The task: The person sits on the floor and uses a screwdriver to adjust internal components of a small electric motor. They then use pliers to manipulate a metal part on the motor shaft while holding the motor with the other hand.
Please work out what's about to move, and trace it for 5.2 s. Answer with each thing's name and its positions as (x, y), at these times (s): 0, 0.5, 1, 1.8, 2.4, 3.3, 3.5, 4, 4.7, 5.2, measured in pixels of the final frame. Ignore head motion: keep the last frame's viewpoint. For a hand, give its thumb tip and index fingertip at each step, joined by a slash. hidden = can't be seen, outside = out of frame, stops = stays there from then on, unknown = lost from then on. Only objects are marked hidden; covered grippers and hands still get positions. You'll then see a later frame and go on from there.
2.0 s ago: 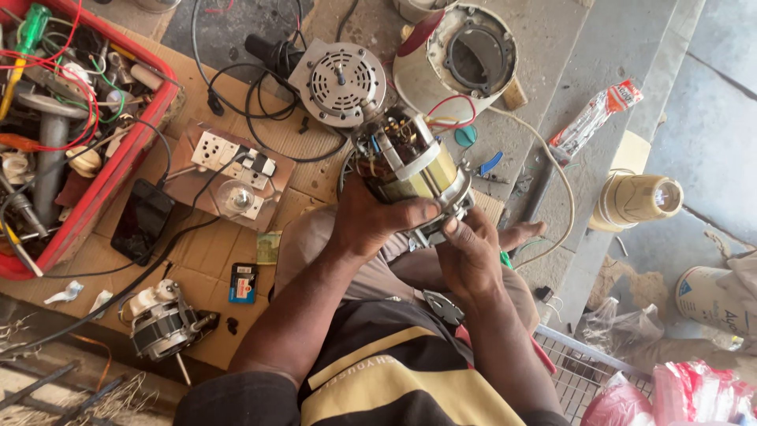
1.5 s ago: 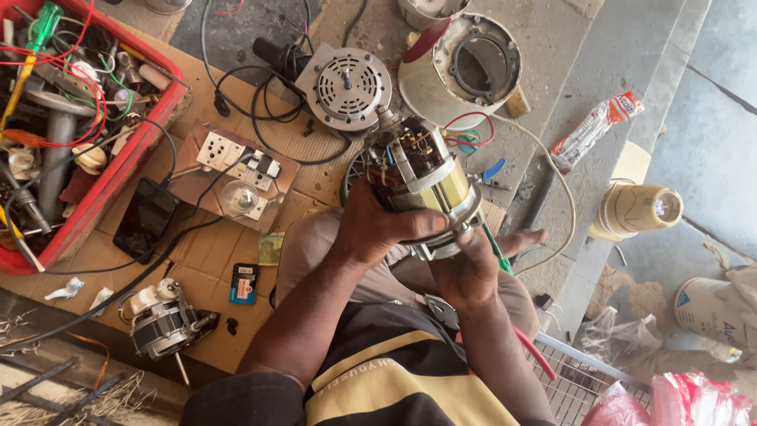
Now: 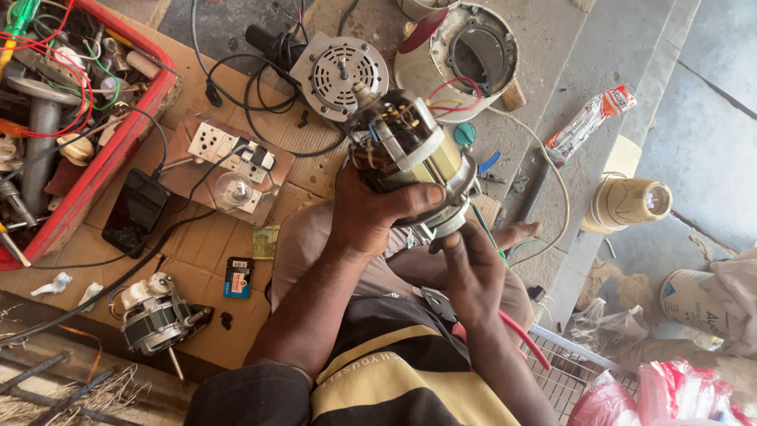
electric motor with brass-colored core: (412, 161) (405, 162) (403, 160) (408, 170) (406, 160) (394, 154) (392, 156) (389, 160) (378, 163) (375, 174)
small red-handled cutting pliers: (520, 334) (520, 334) (520, 334) (520, 334) (520, 334) (520, 334) (520, 334) (520, 334) (526, 225) (512, 169)
left hand: (429, 193)/(422, 150) (417, 200)/(415, 150) (416, 189)/(408, 145) (411, 208)/(418, 145) (432, 192)/(419, 144) (408, 170)/(402, 145) (408, 172)/(402, 148) (395, 185)/(394, 158) (373, 171)/(373, 152) (376, 181)/(378, 160)
right hand: (454, 237)/(441, 231) (458, 230)/(440, 242) (449, 231)/(444, 215) (448, 240)/(425, 250) (433, 225)/(432, 223) (443, 213)/(436, 215) (446, 210)/(432, 226) (492, 312)/(512, 315) (496, 295)/(493, 287) (478, 201)/(488, 192)

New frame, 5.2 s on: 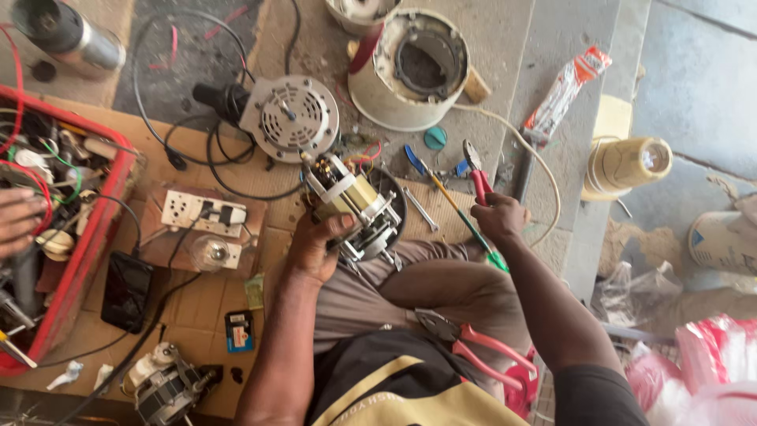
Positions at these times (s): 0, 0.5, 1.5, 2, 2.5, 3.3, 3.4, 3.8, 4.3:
electric motor with brass-colored core: (350, 204) (360, 223) (368, 194) (357, 169) (362, 156) (369, 163) (367, 165) stops
small red-handled cutting pliers: (479, 180) (464, 140) (436, 150) stops
large pink-red combination pliers: (466, 341) (466, 341) (477, 327) (458, 278) (458, 265) (450, 277) (439, 281) stops
left hand: (350, 213)/(353, 187) (357, 241)/(354, 201) (369, 209)/(372, 178) (353, 167)/(363, 159) (370, 149)/(371, 144) (373, 160)/(377, 151) (368, 164)/(374, 154) (373, 169)/(376, 157) (371, 170)/(372, 157)
right hand: (467, 202)/(476, 189) (429, 158)/(440, 153) (511, 366)/(498, 360) (476, 336)/(468, 313) (481, 312)/(478, 274) (482, 333)/(466, 323) (481, 348)/(466, 337) (476, 368)/(476, 363) (488, 357)/(469, 347)

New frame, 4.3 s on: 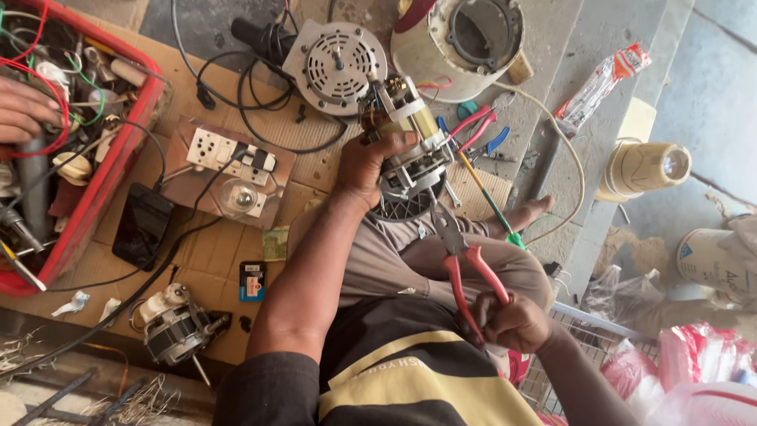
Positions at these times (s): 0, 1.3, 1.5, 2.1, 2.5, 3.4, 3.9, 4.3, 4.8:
electric motor with brass-colored core: (405, 134) (394, 134) (392, 137) (392, 134) (391, 131) (400, 132) (399, 128) (441, 113) (437, 112)
large pink-red combination pliers: (462, 258) (453, 261) (453, 264) (451, 266) (455, 260) (469, 252) (528, 268) (547, 274) (500, 240)
left hand: (411, 133)/(409, 122) (391, 139)/(400, 121) (391, 140)/(399, 123) (397, 145)/(406, 127) (396, 139)/(404, 125) (406, 127)/(409, 125) (365, 117)/(405, 92) (402, 99)/(442, 76) (400, 99)/(433, 81)
right hand: (494, 332)/(477, 322) (476, 334)/(451, 292) (471, 322)/(453, 287) (473, 333)/(448, 314) (475, 327)/(454, 308) (476, 305)/(493, 256) (503, 315)/(502, 286) (493, 267)/(473, 242) (455, 239)/(446, 237)

